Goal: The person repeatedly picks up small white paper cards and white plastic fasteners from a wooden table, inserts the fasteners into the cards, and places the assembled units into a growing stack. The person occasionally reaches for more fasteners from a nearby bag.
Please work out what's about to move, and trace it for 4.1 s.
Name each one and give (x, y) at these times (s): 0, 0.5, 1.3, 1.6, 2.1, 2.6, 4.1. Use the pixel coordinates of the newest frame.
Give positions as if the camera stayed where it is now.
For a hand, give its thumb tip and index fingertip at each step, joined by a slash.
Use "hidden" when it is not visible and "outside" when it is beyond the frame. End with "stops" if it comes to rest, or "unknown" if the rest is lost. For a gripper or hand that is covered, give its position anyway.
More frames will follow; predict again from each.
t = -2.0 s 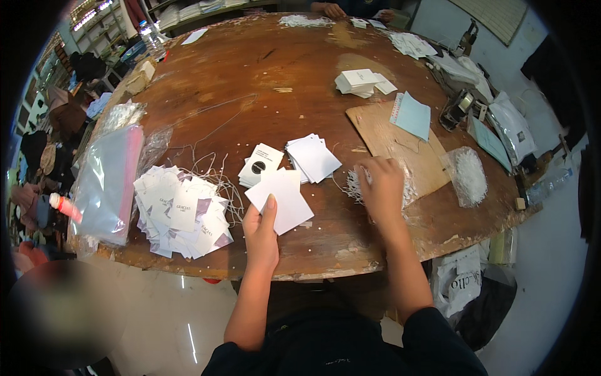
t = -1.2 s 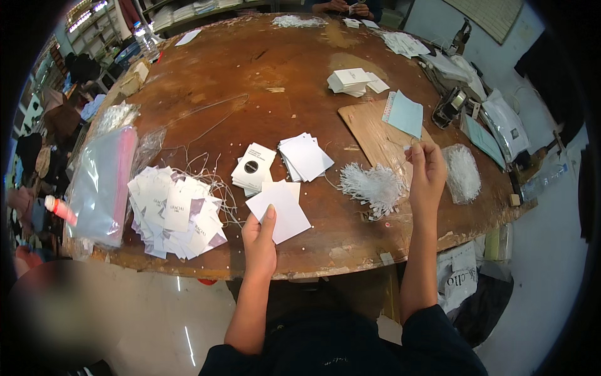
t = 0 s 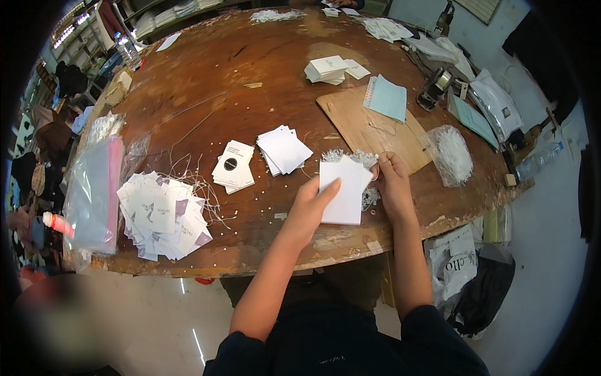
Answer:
pair of white and cream hang tags: (343, 191) (347, 190) (255, 201) (264, 203) (264, 204) (265, 202) (262, 207)
white string fastener: (377, 164) (427, 184) (295, 178) (285, 179) (280, 183) hidden hidden
left hand: (336, 183)/(343, 179) (343, 180)/(347, 180) (245, 196)/(251, 187) (254, 200)/(261, 193) (258, 203)/(262, 197) (265, 206)/(263, 199) (263, 209)/(259, 199)
right hand: (385, 155)/(378, 161) (459, 149)/(453, 154) (316, 161)/(314, 176) (287, 178)/(290, 179) (279, 186)/(282, 185) (278, 184)/(280, 183) (272, 187)/(275, 184)

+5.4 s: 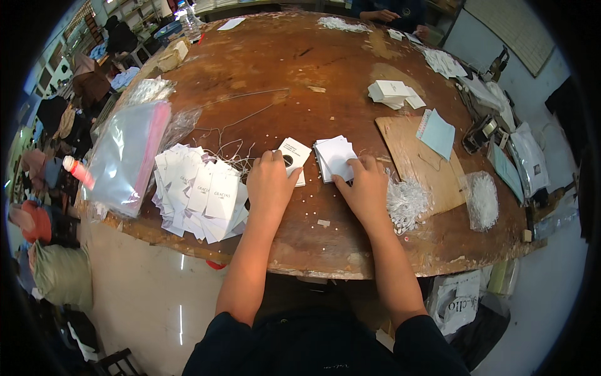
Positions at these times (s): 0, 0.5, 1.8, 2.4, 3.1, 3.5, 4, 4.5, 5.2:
cream tag with black circle: (291, 157) (289, 155) (290, 154) (312, 161) (325, 168) stops
white square card: (338, 158) (337, 155) (330, 148) (301, 175) (312, 183) (312, 182) (313, 185) stops
white string fastener: hidden hidden hidden hidden hidden hidden hidden (390, 178) (429, 182)
left hand: (298, 169)/(279, 159) (292, 165)/(278, 153) (286, 162)/(281, 154) (295, 166)/(305, 158) (310, 176)/(316, 167) (307, 174)/(316, 167) (309, 176)/(316, 170) stops
right hand: (337, 179)/(350, 165) (336, 175)/(348, 165) (329, 178)/(343, 156) (312, 190)/(323, 166) (328, 177)/(336, 160) (342, 177)/(348, 166) (387, 185)/(384, 181) (394, 181)/(392, 175) (444, 168)/(433, 169)

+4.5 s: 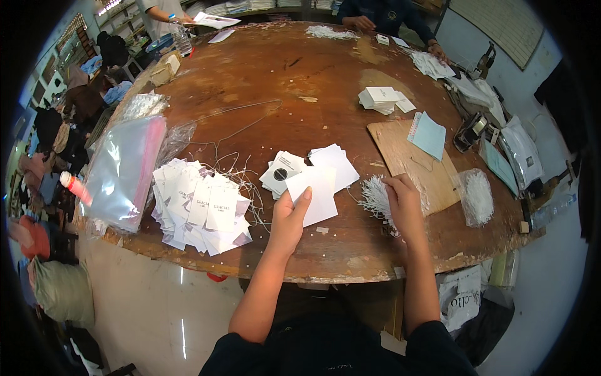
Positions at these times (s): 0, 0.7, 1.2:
white string fastener: (384, 185) (423, 186) (384, 186)
right hand: (389, 188)/(386, 182) (437, 172)/(426, 174) (401, 179)/(396, 179)

